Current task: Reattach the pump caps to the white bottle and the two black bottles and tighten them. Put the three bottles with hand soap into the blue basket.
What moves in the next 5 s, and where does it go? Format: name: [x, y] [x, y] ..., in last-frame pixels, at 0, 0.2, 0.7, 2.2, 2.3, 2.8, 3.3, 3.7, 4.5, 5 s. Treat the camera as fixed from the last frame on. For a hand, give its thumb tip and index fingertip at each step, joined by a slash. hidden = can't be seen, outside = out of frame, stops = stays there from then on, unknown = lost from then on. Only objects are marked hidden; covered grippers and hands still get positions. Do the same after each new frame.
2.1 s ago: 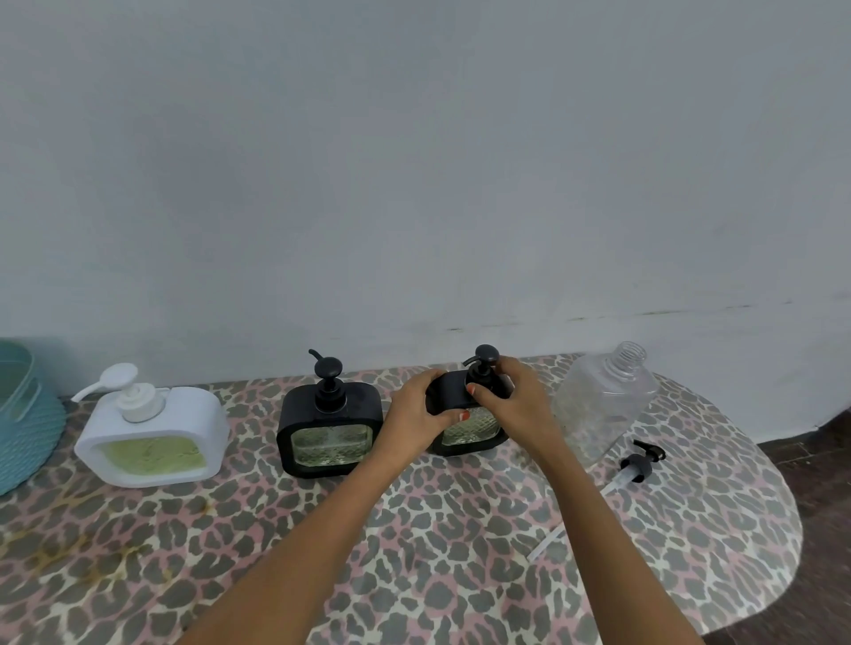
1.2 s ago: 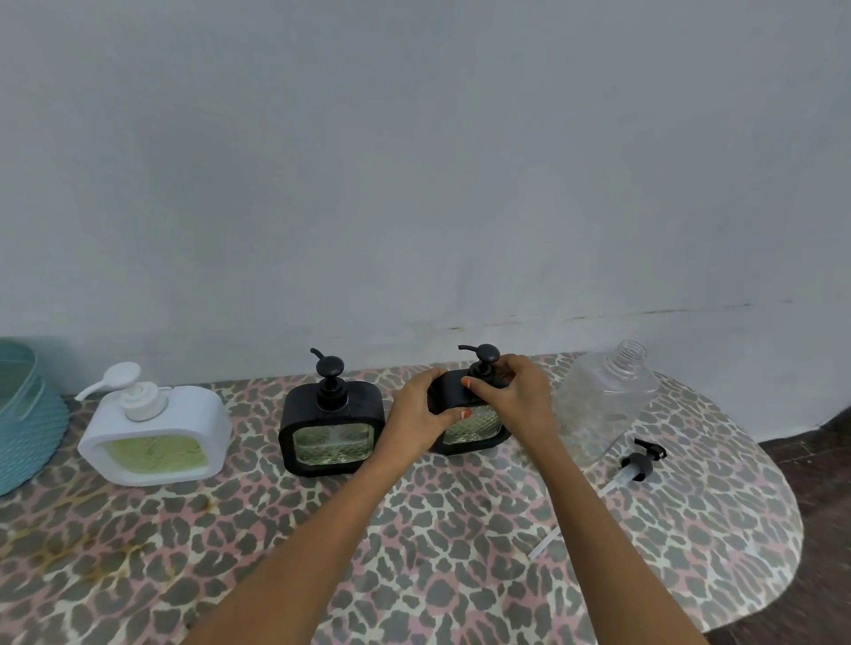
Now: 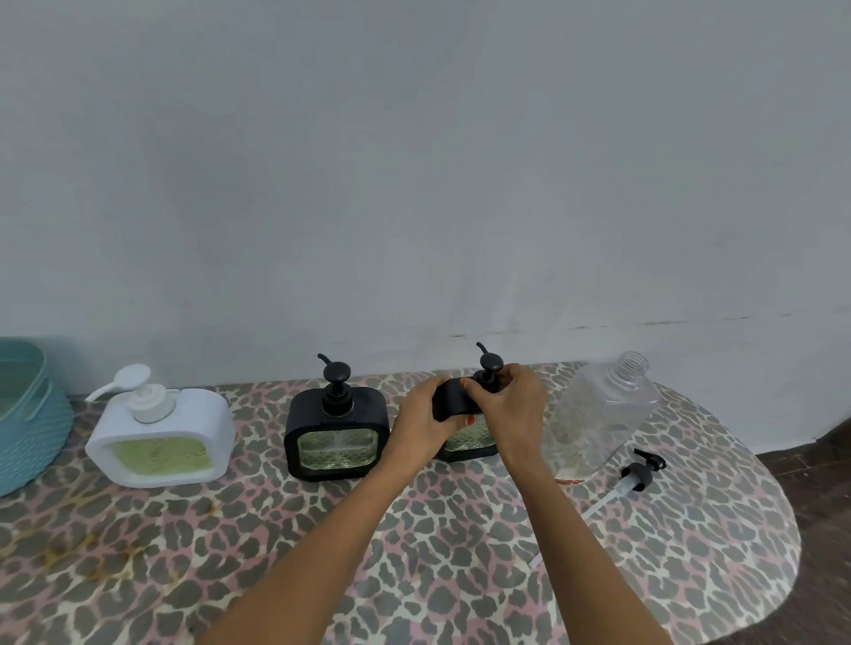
white soap dispenser: [161, 438] [161, 438] [161, 438] [171, 437] [163, 438] outside outside outside outside outside
left hand: [471, 411]/[456, 377] [469, 408]/[452, 372] [420, 432]/[407, 388] [134, 444]/[129, 387] [122, 447]/[118, 391] outside outside outside outside outside
right hand: [465, 376]/[482, 374] [470, 381]/[483, 369] [459, 415]/[474, 398] [181, 441]/[194, 388] [173, 441]/[186, 387] outside outside outside outside [38, 413]/[58, 368]

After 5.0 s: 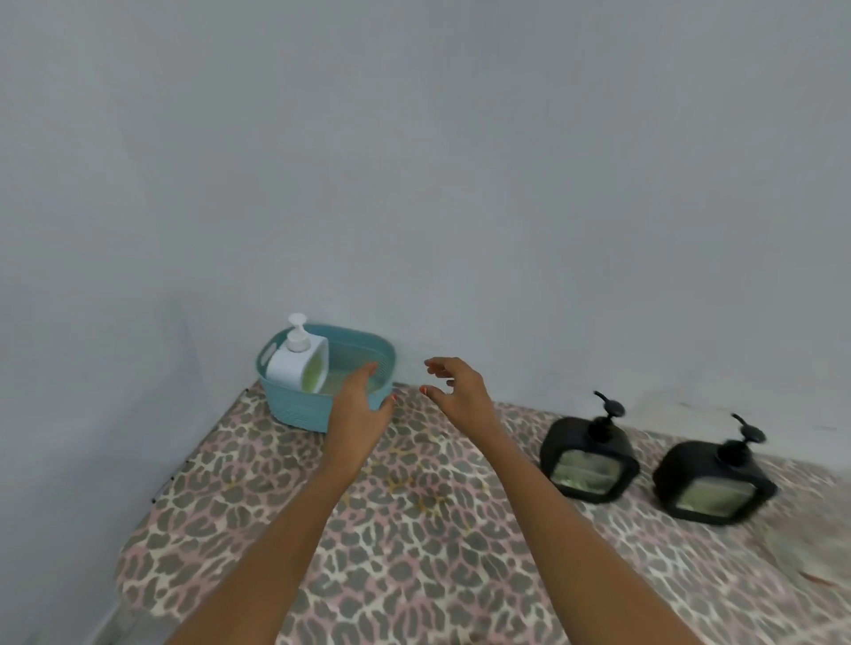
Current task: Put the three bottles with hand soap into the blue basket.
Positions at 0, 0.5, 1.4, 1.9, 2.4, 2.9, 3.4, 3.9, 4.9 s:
black soap dispenser: [589, 459] [589, 459] [586, 459] [538, 403] [400, 347] [351, 351] [348, 361] [343, 360] [328, 361]
left hand: [392, 390]/[374, 357] [559, 446]/[539, 393] [580, 459]/[575, 425] [534, 400]/[529, 365] [392, 343]/[381, 317] [338, 346]/[326, 329] [340, 361]/[313, 351] [341, 365]/[304, 341] [438, 382]/[412, 345]
right hand: [421, 386]/[428, 361] [582, 447]/[585, 427] [608, 464]/[613, 427] [566, 403]/[565, 367] [423, 343]/[418, 308] [376, 342]/[354, 312] [361, 356]/[334, 335] [352, 352]/[329, 339] [451, 382]/[455, 352]

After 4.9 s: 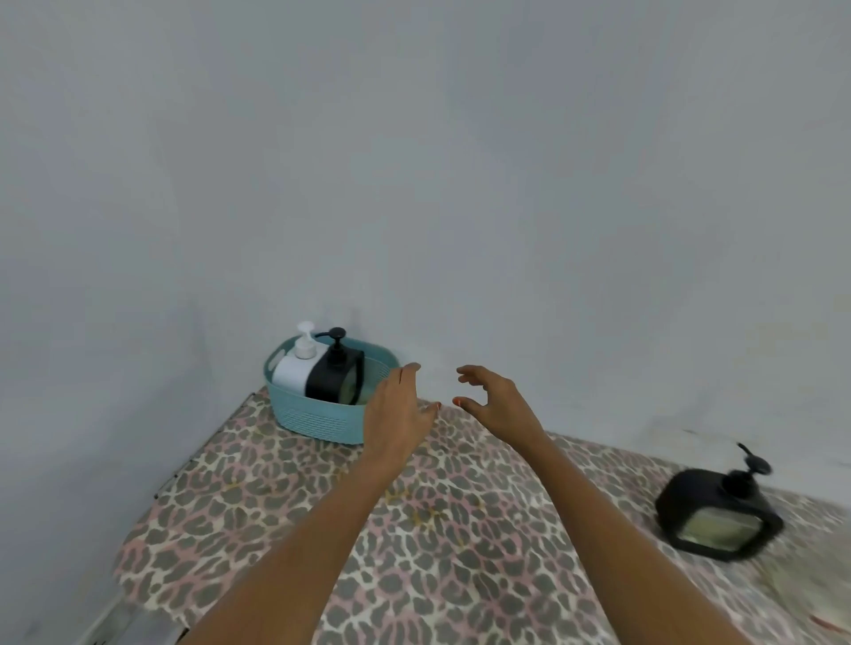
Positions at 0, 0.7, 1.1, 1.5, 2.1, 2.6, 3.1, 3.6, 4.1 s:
black soap dispenser: [718, 513] [718, 513] [724, 517] [716, 514] [631, 446] [473, 372] [390, 353] [370, 352] [369, 370]
left hand: [439, 396]/[416, 358] [682, 490]/[653, 433] [721, 520]/[694, 463] [704, 514]/[698, 475] [622, 447]/[609, 410] [465, 374]/[453, 344] [387, 348]/[370, 329] [372, 349]/[353, 339] [376, 376]/[343, 365]
right hand: [453, 396]/[458, 367] [726, 500]/[734, 475] [727, 531]/[763, 482] [730, 526]/[744, 484] [646, 454]/[654, 408] [489, 371]/[489, 322] [411, 344]/[402, 310] [391, 344]/[374, 314] [386, 366]/[369, 347]

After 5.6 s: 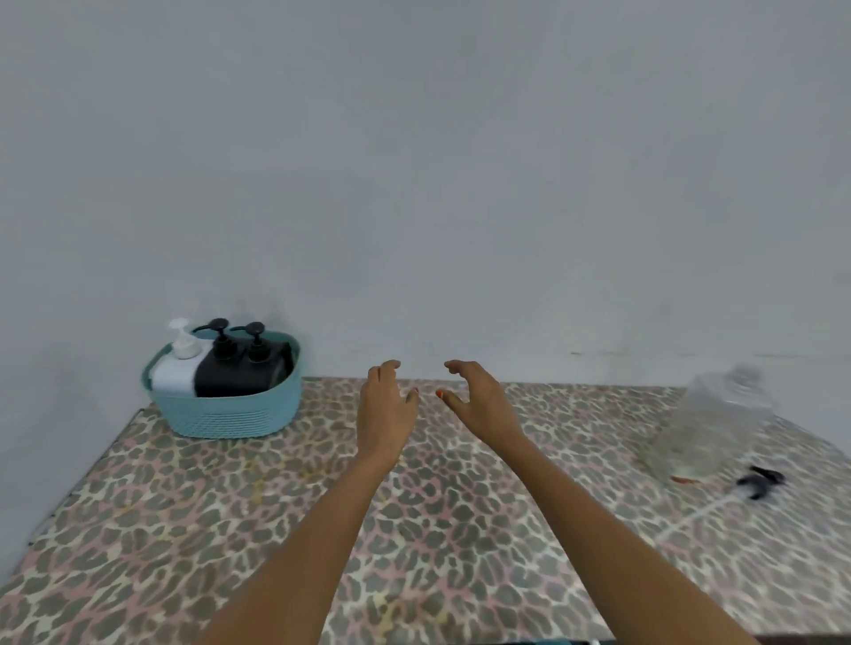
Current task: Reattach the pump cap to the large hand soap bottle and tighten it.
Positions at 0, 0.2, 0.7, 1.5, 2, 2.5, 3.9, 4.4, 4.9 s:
large clear plastic bottle: [710, 426] [710, 426] [710, 426] [633, 413] [511, 435] stops
black pump cap with long tube: [754, 487] [754, 487] [754, 487] [754, 487] [754, 487] [754, 487] [729, 323] [664, 204] [543, 345]
left hand: [413, 383]/[396, 359] [494, 394]/[477, 368] [678, 437]/[644, 396] [645, 404]/[606, 369] [517, 429]/[488, 390] stops
right hand: [438, 386]/[446, 359] [525, 404]/[538, 381] [739, 436]/[760, 436] [654, 404]/[674, 382] [523, 428]/[548, 402] [578, 431]/[590, 417] [712, 318]/[717, 316] [646, 207]/[665, 189] [527, 357]/[541, 328]

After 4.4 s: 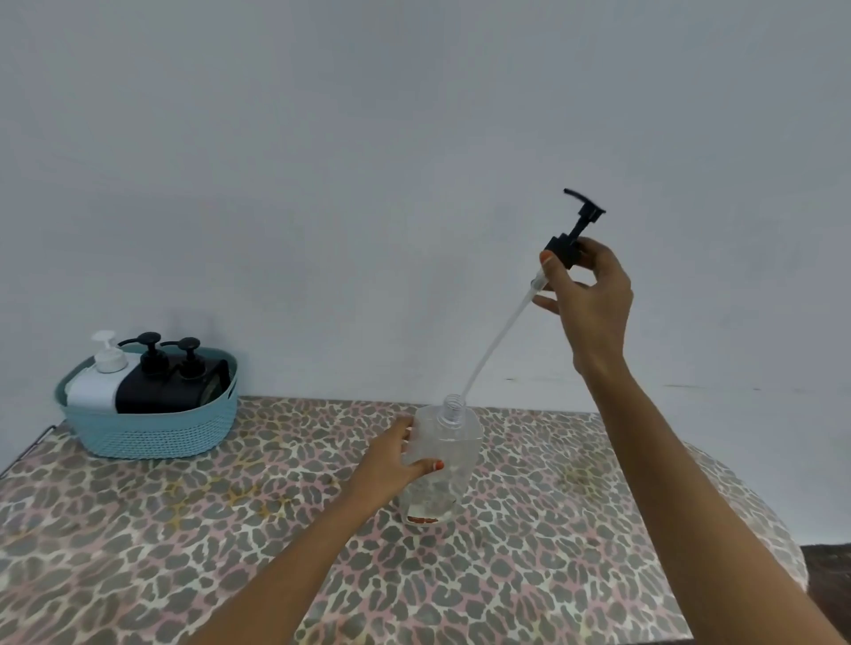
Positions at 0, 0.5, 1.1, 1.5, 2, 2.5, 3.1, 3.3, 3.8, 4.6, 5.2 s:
black pump cap with long tube: [561, 251] [464, 369] [452, 399] stops
right hand: [547, 252]/[565, 238] [451, 380]/[464, 354] [429, 407]/[461, 391] [445, 406]/[455, 384] [439, 405]/[459, 389] [441, 408]/[453, 383] [432, 407]/[453, 384] [429, 404]/[446, 377] [432, 403]/[449, 382] [446, 415]/[451, 393] [435, 411]/[448, 395]

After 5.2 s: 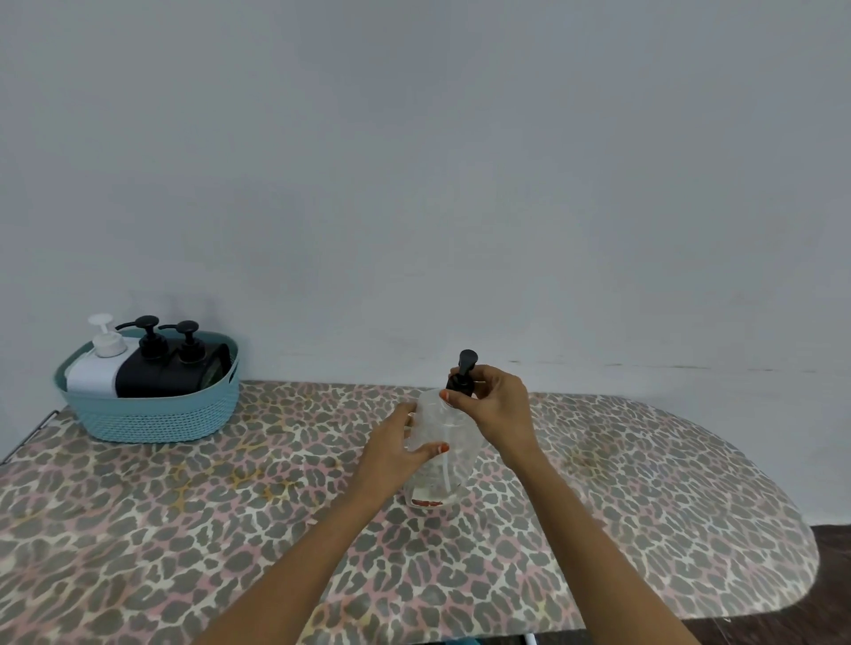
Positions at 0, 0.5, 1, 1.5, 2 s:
large clear plastic bottle: [441, 447] [446, 446] [471, 426] [548, 373] [550, 372]
black pump cap with long tube: [460, 383] [460, 388] [485, 373] [559, 329] [563, 331]
left hand: [447, 438]/[424, 403] [448, 465]/[424, 414] [462, 474]/[445, 436] [540, 407]/[525, 390] [539, 408]/[523, 390]
right hand: [439, 393]/[452, 377] [453, 447]/[472, 409] [466, 479]/[484, 438] [542, 414]/[558, 382] [549, 415]/[559, 388]

